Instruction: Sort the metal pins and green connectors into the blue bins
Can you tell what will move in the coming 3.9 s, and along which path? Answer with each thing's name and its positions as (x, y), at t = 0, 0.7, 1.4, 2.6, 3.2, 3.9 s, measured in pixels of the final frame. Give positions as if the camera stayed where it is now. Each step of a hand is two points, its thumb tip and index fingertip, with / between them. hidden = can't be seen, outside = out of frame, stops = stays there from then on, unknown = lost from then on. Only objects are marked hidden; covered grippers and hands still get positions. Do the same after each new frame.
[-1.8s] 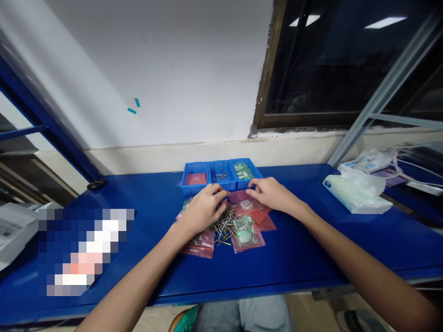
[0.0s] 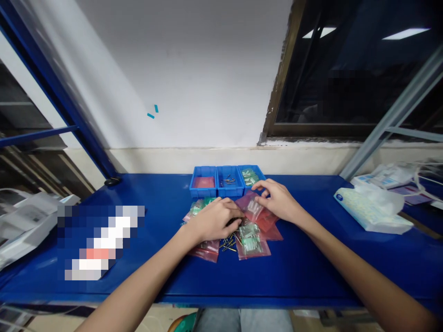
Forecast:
pink plastic bag of small parts: (251, 206) (254, 203) (254, 194) (242, 194) stops
left hand: (241, 221)/(245, 221) (241, 221)/(246, 222) (239, 209)/(244, 206) (235, 193)/(231, 180) (232, 191)/(231, 186) (238, 197)/(240, 186)
right hand: (258, 197)/(253, 191) (264, 196)/(255, 193) (259, 187)/(255, 186) (246, 195)/(242, 193) (246, 197)/(242, 192) (253, 194)/(250, 176)

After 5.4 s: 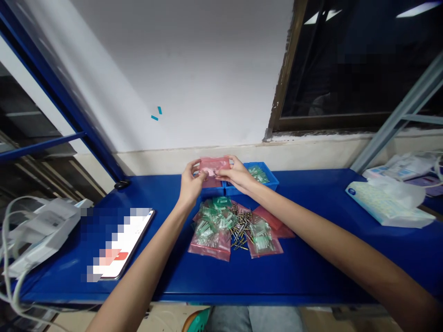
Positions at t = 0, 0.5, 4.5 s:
pink plastic bag of small parts: (214, 171) (212, 178) (213, 180)
left hand: (208, 170)/(202, 160) (210, 174)/(216, 171) unknown
right hand: (218, 171)/(223, 155) (217, 177)/(216, 172) (264, 210)/(257, 211)

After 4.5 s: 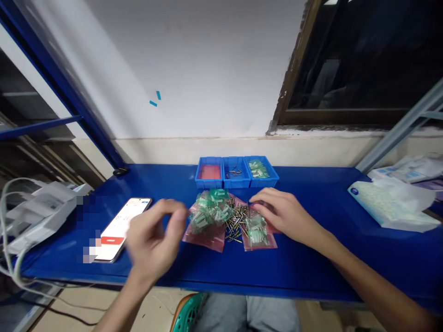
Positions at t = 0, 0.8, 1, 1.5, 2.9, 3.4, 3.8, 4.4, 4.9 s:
right hand: (260, 206)/(254, 207) (244, 206)/(240, 211) (245, 207)/(240, 210) (246, 205)/(244, 210) (247, 197)/(248, 202) (247, 195)/(245, 196) stops

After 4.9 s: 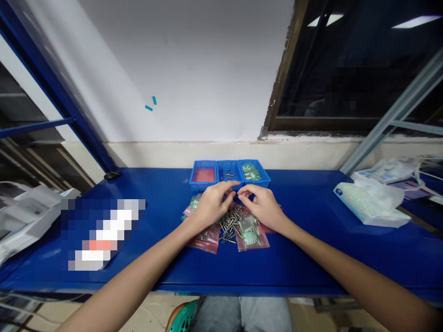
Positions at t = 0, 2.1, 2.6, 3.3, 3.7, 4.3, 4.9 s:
right hand: (241, 195)/(238, 196) (237, 203)/(233, 207) (239, 203)/(236, 209) (247, 196)/(241, 198) (244, 194)/(240, 196) (237, 192)/(236, 196) (234, 192)/(235, 198)

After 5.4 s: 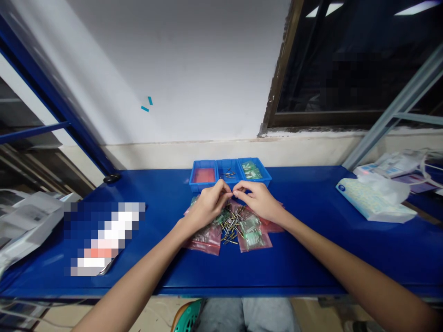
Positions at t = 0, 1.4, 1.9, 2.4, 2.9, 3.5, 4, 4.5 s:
left hand: (231, 194)/(230, 196) (225, 195)/(232, 185) (228, 195)/(231, 191) (226, 193)/(229, 192) (228, 195)/(228, 195) (227, 192)/(231, 190) (227, 194)/(227, 194) (225, 192)/(228, 186)

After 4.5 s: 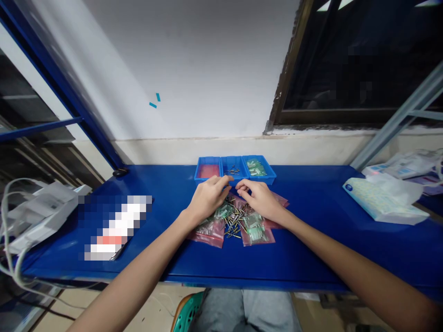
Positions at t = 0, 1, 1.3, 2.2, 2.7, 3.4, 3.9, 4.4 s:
pink plastic bag of small parts: (280, 201) (280, 201) (280, 201) (270, 197) (266, 185) (240, 181) (234, 177) (235, 177)
left hand: (230, 187)/(233, 182) (221, 179)/(226, 175) (223, 182)/(228, 179) (225, 186)/(230, 184) (229, 187)/(234, 179) (223, 182)/(229, 181) (227, 178)/(227, 180) (225, 176)/(226, 179)
right hand: (240, 190)/(236, 191) (247, 174)/(249, 180) (253, 178)/(256, 186) (269, 198)/(272, 190) (264, 180)/(266, 172) (237, 188)/(238, 172) (244, 178)/(247, 182) (246, 175)/(248, 175)

